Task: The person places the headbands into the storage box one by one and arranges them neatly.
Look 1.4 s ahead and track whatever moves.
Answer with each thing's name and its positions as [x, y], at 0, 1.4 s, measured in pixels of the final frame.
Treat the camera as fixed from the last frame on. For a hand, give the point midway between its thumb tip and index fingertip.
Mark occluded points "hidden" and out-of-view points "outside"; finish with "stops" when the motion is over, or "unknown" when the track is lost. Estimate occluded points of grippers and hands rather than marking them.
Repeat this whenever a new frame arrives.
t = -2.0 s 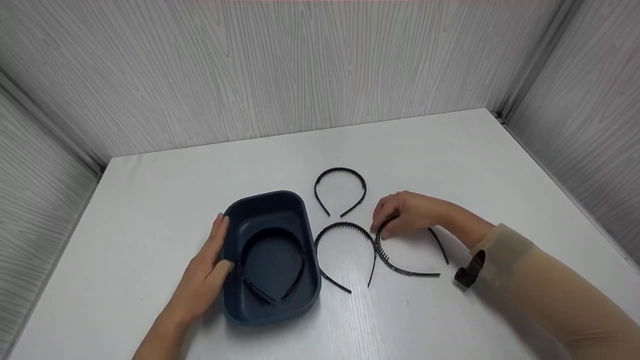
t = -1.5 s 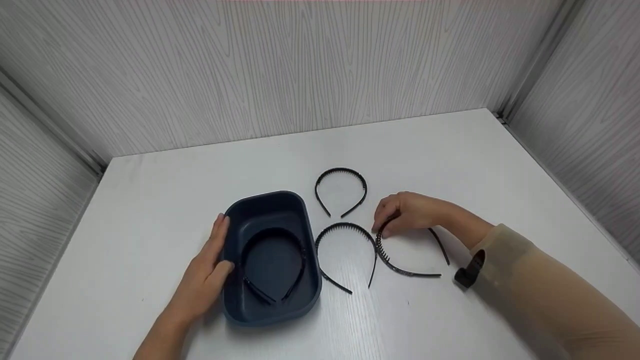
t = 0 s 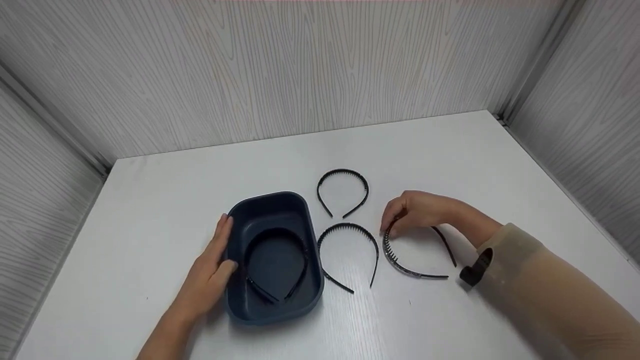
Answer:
glossy black toothed headband: [417, 246] [398, 234]
right hand: [382, 229] [378, 202]

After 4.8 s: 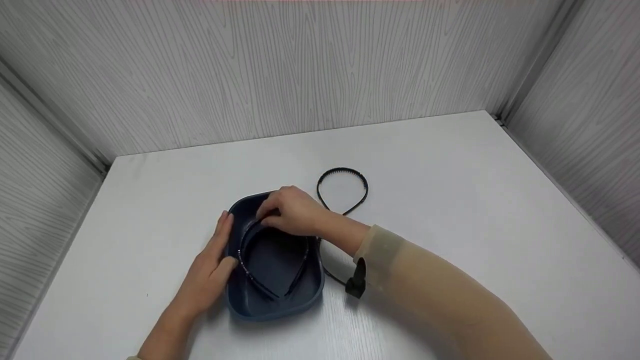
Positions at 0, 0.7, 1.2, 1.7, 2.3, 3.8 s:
right hand: [255, 215] [254, 220] [255, 220] [258, 220] [258, 221] [261, 193]

